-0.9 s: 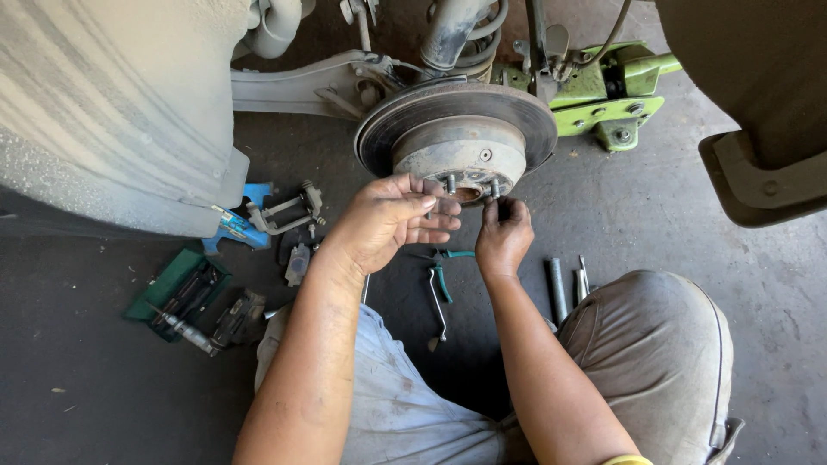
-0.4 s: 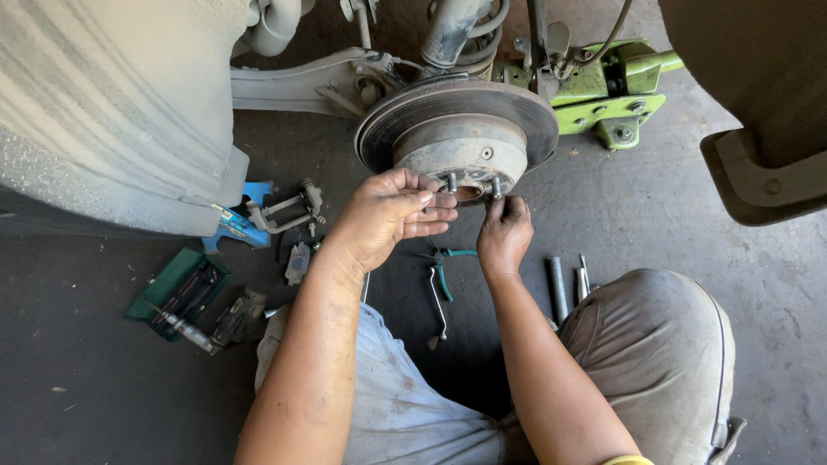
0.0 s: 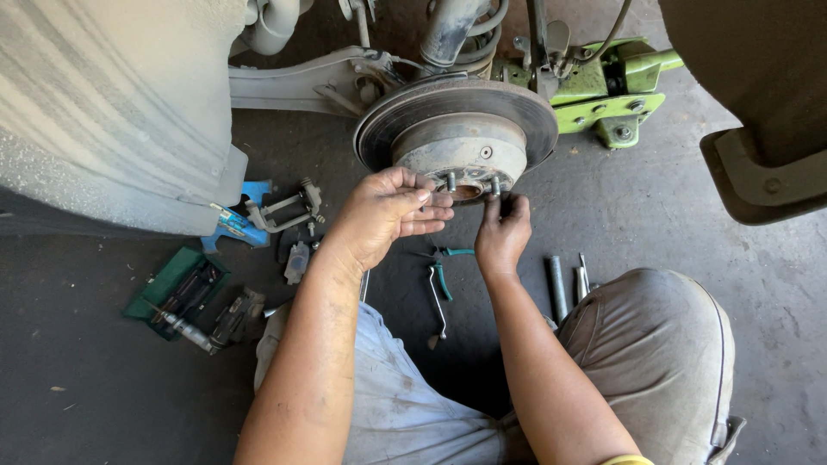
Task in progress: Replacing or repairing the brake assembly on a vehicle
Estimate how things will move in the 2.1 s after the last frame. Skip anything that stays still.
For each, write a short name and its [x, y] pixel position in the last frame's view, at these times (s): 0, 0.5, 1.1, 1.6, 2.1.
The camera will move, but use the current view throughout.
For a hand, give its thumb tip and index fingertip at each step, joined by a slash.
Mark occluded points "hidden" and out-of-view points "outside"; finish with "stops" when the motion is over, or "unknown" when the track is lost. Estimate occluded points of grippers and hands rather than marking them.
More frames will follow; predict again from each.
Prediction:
left hand: [426, 193]/[430, 187] [423, 195]/[429, 190] [421, 197]/[427, 193] [421, 199]/[426, 195] [415, 203]/[413, 207]

